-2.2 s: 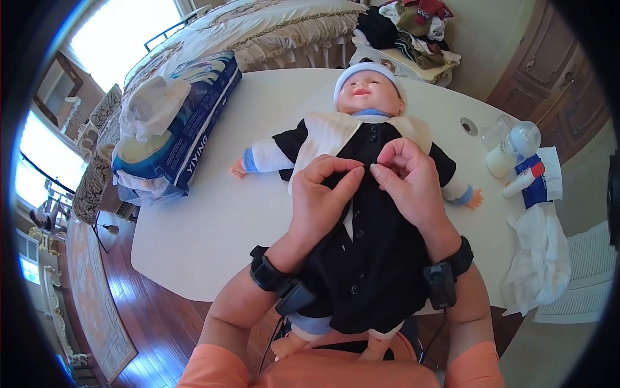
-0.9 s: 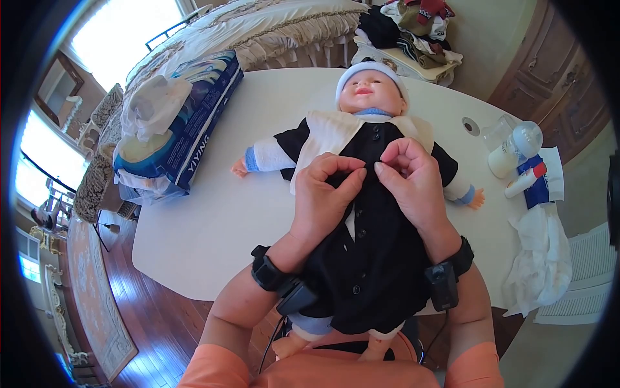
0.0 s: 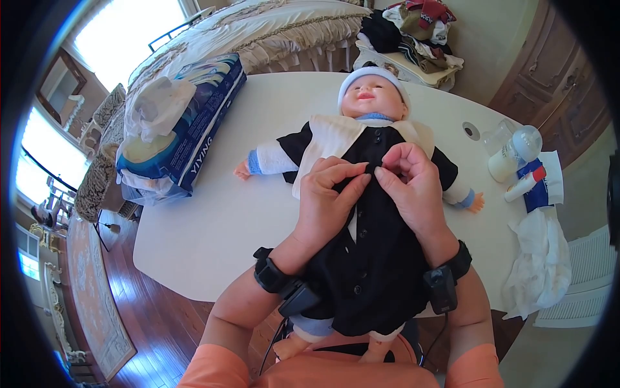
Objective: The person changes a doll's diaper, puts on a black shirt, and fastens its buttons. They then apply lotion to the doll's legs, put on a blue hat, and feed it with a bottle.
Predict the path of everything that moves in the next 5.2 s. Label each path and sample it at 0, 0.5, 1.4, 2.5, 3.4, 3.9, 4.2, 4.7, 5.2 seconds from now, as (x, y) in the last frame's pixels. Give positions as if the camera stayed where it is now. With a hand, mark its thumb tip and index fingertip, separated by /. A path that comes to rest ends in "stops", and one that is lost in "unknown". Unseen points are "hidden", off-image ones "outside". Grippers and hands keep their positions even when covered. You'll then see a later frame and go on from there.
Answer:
black button-up shirt with cream collar: (371, 223) (372, 224) (370, 224) (371, 224) (369, 225) (369, 225) (359, 235) (364, 229) (366, 231)
left hand: (365, 180)/(363, 168) (361, 178)/(357, 170) (358, 171)/(358, 168) (368, 182)/(359, 165) (348, 168)/(350, 170) (357, 180)/(360, 173) (352, 175)/(358, 171) (353, 180)/(361, 176) (355, 181)/(363, 183)
right hand: (378, 169)/(387, 160) (377, 172)/(382, 161) (374, 177)/(379, 166) (378, 172)/(379, 161) (369, 189)/(375, 176) (371, 187)/(377, 178) (365, 185)/(371, 176) (372, 185)/(377, 183) (372, 186)/(376, 182)

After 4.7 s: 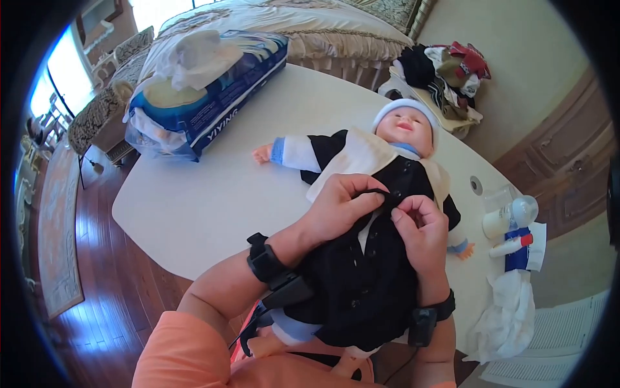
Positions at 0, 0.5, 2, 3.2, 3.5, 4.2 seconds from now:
black button-up shirt with cream collar: (376, 247) (377, 251) (380, 250) (382, 251) (380, 253) (390, 232)
baby doll: (383, 219) (383, 219) (383, 219) (383, 219) (383, 219) (397, 209)
left hand: (380, 200)/(387, 199) (383, 201)/(387, 206) (384, 216)/(380, 208) (380, 222)/(379, 207) (362, 241)/(357, 234) (398, 203)/(403, 169)
right hand: (394, 209)/(398, 209) (394, 210)/(397, 208) (398, 208)/(408, 205) (404, 206)/(411, 203) (405, 214)/(406, 220) (420, 196)/(431, 182)

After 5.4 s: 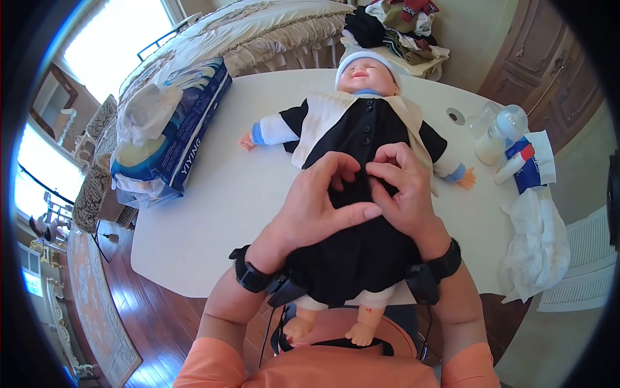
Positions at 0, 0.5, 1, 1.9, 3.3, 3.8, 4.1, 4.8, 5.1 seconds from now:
black button-up shirt with cream collar: (360, 194) (356, 199) (355, 197) (354, 199) (357, 199) (357, 200) (357, 200) (355, 199) (355, 209)
left hand: (375, 206)/(356, 170) (350, 173)/(346, 168) (325, 158)/(332, 159) (327, 159)/(332, 162) (352, 184)/(346, 177) (356, 186)/(345, 174) (349, 181)/(347, 176) (345, 177)/(345, 173) (359, 184)/(348, 175)
right hand: (374, 179)/(372, 168) (371, 179)/(366, 160) (373, 172)/(371, 160) (351, 175)/(354, 170) (362, 179)/(362, 171) (362, 176)/(365, 163) stops

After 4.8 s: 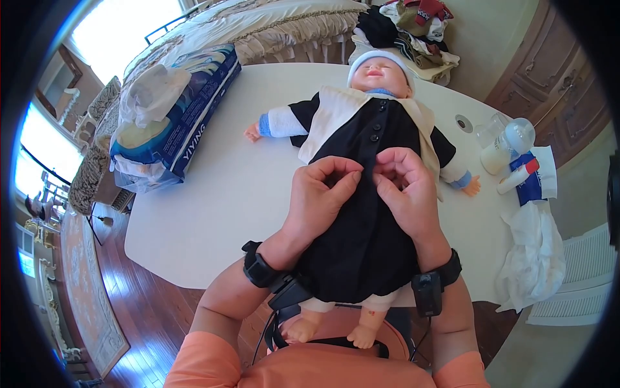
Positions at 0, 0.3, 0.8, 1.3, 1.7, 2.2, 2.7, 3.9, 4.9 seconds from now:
left hand: (357, 174)/(357, 170) (370, 182)/(359, 172) (357, 174)/(355, 169) (356, 177)/(356, 171) (363, 183)/(356, 176) (363, 189)/(363, 180) (364, 183)/(358, 174) (348, 184)/(346, 176) (343, 193)/(345, 184)
right hand: (375, 176)/(379, 160) (372, 177)/(377, 161) (375, 177)/(381, 163) (374, 177)/(381, 164) (374, 176)/(380, 164) (377, 171)/(384, 160) (377, 174)/(385, 161) (383, 179)/(382, 169) (367, 196)/(371, 189)

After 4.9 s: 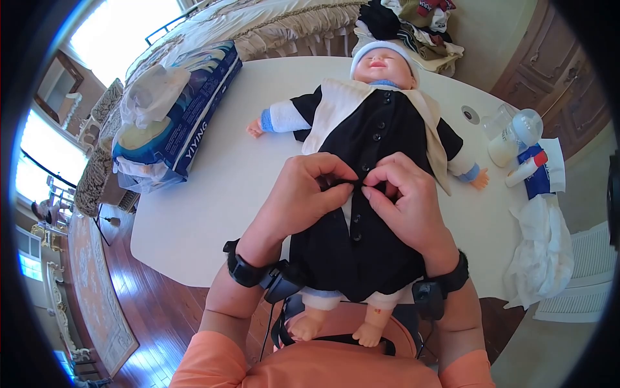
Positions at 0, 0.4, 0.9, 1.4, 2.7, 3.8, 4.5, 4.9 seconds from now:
left hand: (347, 188)/(349, 179) (353, 192)/(353, 185) (352, 186)/(351, 180) (339, 181)/(341, 176) (346, 186)/(347, 179) (347, 189)/(352, 179) (345, 186)/(352, 179) (336, 170)/(351, 180)

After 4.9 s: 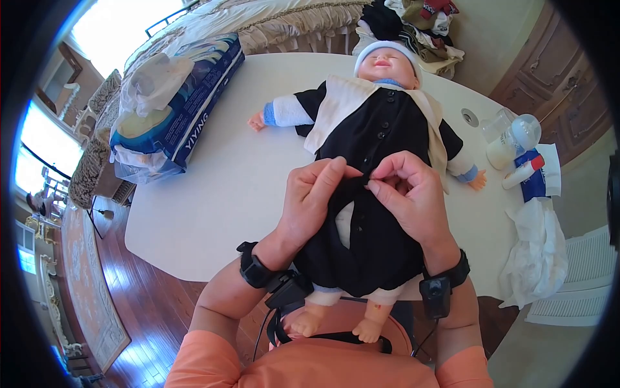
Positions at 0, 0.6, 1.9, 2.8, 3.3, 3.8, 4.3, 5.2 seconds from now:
left hand: (343, 163)/(356, 174) (361, 186)/(353, 179) (359, 185)/(356, 176) (360, 185)/(353, 178) (358, 180)/(358, 173) (361, 185)/(356, 175) (361, 185)/(358, 176) (359, 190)/(357, 173)

